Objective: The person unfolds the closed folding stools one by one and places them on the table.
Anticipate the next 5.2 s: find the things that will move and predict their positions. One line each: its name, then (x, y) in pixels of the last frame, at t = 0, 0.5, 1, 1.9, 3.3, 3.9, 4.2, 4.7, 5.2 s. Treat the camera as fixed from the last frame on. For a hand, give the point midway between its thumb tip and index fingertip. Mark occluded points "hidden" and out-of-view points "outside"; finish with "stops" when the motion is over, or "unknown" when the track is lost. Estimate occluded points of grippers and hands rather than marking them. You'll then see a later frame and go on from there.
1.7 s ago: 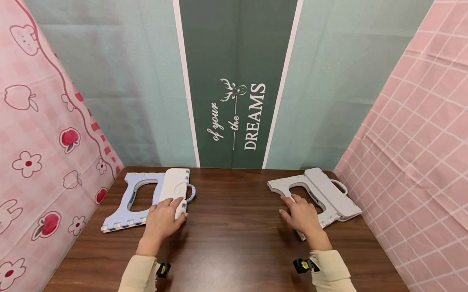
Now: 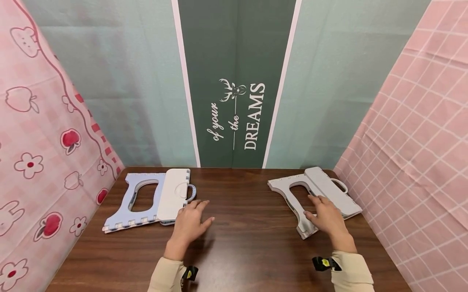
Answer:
left hand: (214, 212) (222, 214) (229, 216) (239, 216) (256, 218) (262, 217) (266, 216) (270, 219) (269, 219)
right hand: (315, 206) (319, 209) (323, 209) (333, 210) (348, 211) stops

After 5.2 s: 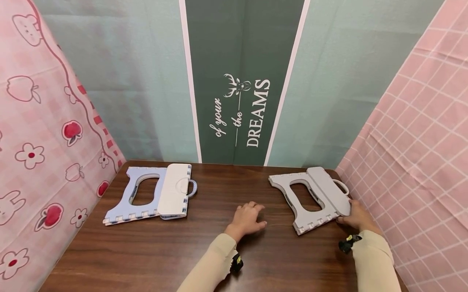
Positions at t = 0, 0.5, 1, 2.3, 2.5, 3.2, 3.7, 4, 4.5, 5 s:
gray folding stool: (313, 196) (313, 196) (309, 196) (299, 194) (295, 194) (291, 194) stops
left hand: (270, 217) (269, 216) (263, 217) (255, 214) (255, 214) (267, 216) (271, 216) stops
right hand: (352, 212) (351, 213) (347, 217) (337, 214) (332, 213) (326, 214) stops

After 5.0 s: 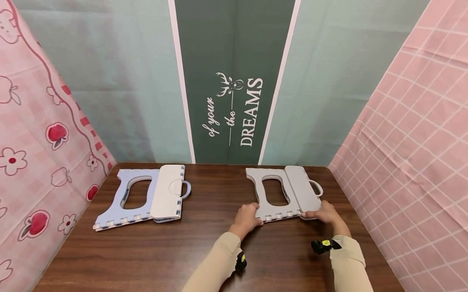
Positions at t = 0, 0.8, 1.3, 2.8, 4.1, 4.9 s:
gray folding stool: (284, 193) (286, 194) (287, 193) (293, 190) (296, 188) (299, 186)
left hand: (266, 217) (267, 220) (267, 220) (268, 220) (269, 221) (274, 223)
right hand: (317, 213) (321, 213) (325, 210) (335, 207) (339, 201) (340, 197)

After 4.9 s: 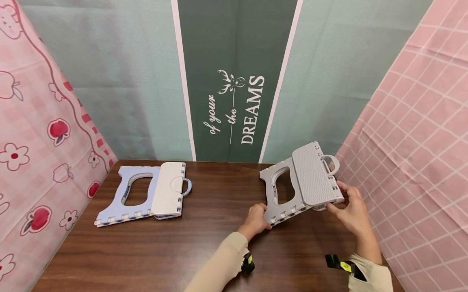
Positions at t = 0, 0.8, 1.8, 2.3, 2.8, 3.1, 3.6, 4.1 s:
gray folding stool: (300, 184) (299, 182) (295, 179) (292, 178) (288, 178) stops
right hand: (340, 196) (338, 190) (330, 185) (321, 184) (314, 183) (308, 184) stops

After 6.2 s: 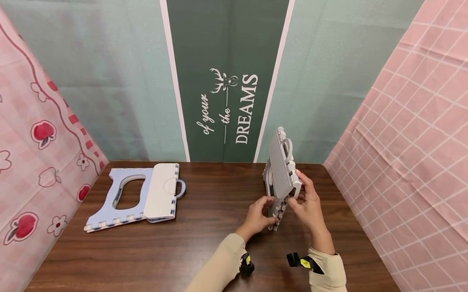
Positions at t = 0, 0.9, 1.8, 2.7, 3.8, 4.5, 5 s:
gray folding stool: (280, 178) (281, 178) (281, 178) (283, 179) (287, 180) (289, 181) (291, 181)
right hand: (301, 187) (294, 205) (288, 210) (291, 209) (301, 212) (306, 211) (310, 213)

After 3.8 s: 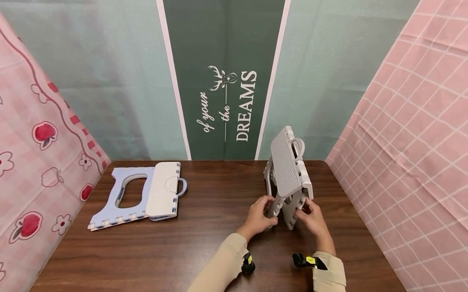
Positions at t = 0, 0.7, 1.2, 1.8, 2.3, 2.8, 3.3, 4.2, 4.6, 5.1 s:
gray folding stool: (287, 178) (290, 178) (291, 179) (294, 179) (295, 179) (296, 180) stops
right hand: (302, 209) (307, 208) (311, 210) (316, 209) (320, 209) (323, 209) (325, 210) (326, 210) (327, 211) (336, 213)

